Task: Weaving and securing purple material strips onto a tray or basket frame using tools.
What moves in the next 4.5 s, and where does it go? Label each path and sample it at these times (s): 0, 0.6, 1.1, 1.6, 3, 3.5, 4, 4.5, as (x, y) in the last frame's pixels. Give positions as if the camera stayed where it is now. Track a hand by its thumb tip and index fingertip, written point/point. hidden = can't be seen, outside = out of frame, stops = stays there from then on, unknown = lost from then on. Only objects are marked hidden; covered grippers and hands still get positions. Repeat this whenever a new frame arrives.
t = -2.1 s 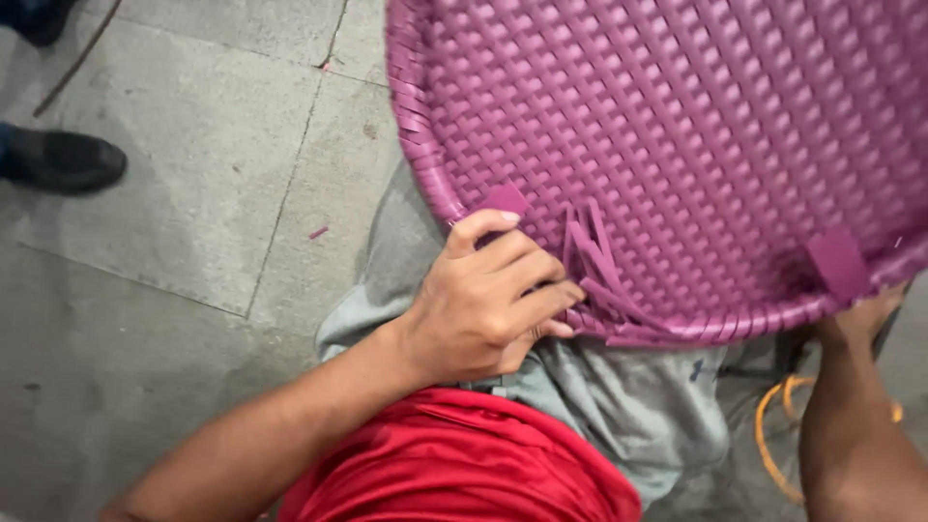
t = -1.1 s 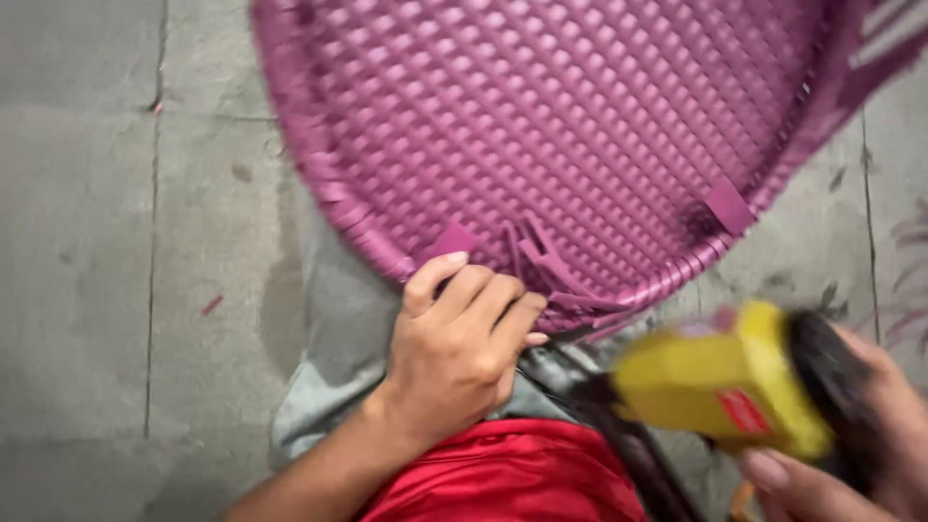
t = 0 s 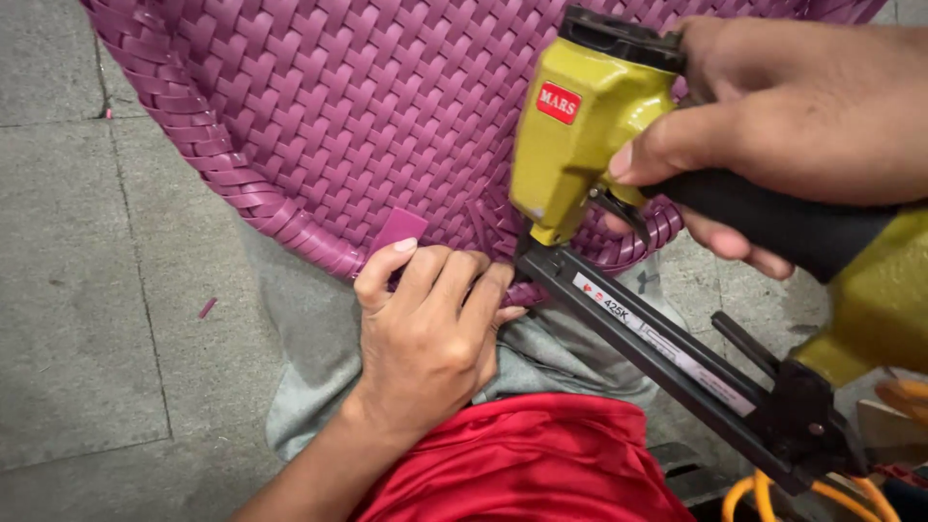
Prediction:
purple woven tray: (442, 101) (446, 109) (457, 103) (430, 54) (479, 79) (455, 84) stops
yellow and black pneumatic staple gun: (689, 232) (679, 239) (694, 247) hidden (760, 283) stops
left hand: (517, 305)/(506, 266) (516, 309)/(506, 273) (520, 310)/(510, 275) (503, 286)/(501, 251) (486, 272)/(488, 254) (478, 277)/(509, 249) (504, 311)/(510, 251) (507, 311)/(502, 260)
right hand: (605, 173)/(680, 196) (595, 183)/(645, 216) (589, 179)/(642, 202) unknown

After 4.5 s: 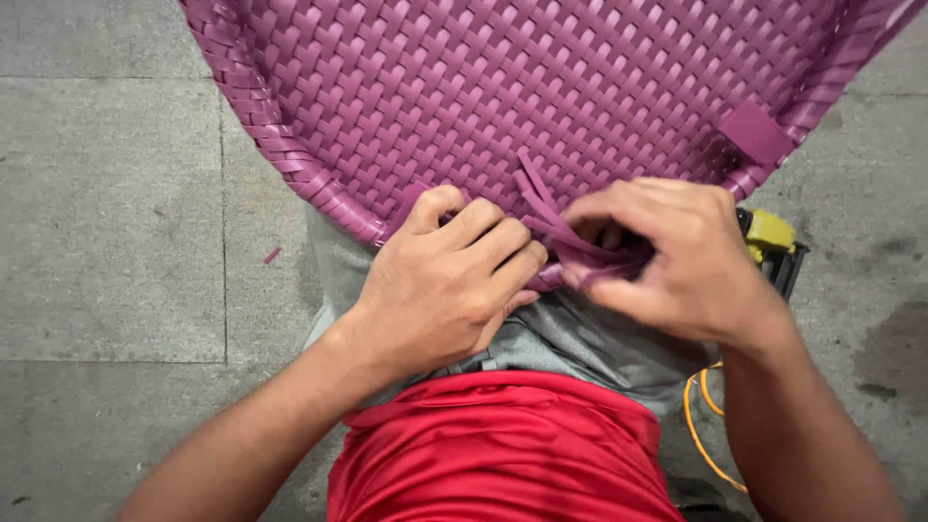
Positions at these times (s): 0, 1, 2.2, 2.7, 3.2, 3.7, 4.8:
purple woven tray: (529, 90) (545, 83) (511, 83) (475, 86) (458, 99) (457, 106) (500, 98)
yellow and black pneumatic staple gun: (773, 258) (773, 258) (890, 389) (640, 216) (660, 207) (675, 201) outside
left hand: (533, 302)/(537, 254) (534, 297)/(531, 257) (518, 279)/(498, 255) (532, 289)/(515, 271) (532, 287)/(521, 273) (537, 289)/(524, 275) (535, 302)/(524, 263)
right hand: (575, 268)/(576, 218) (769, 282)/(798, 195) outside (746, 184)/(713, 145) (649, 143)/(675, 137) (646, 145)/(704, 202) outside

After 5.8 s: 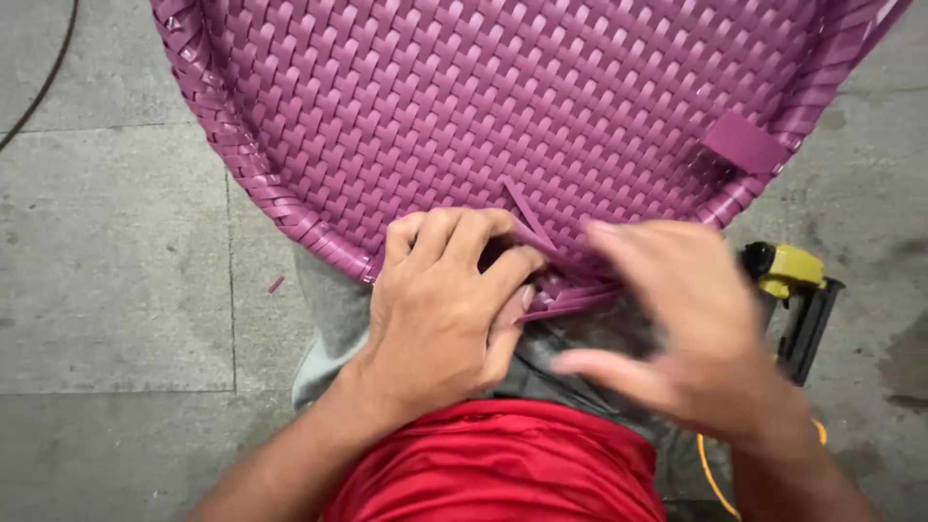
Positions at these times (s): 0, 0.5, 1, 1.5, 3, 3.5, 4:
purple woven tray: (500, 109) (504, 104) (492, 111) (496, 127) (492, 141) stops
left hand: (528, 302)/(541, 259) (525, 292)/(519, 261) (508, 288)/(527, 273) (501, 280)/(524, 263) (506, 313)/(520, 282) (503, 312)/(516, 273) (506, 309)/(519, 269)
right hand: (575, 344)/(615, 239) (579, 262)/(593, 236) (584, 302)/(571, 261) (594, 312)/(567, 254) (583, 309)/(570, 258) (600, 316)/(561, 259) (595, 317)/(561, 257)

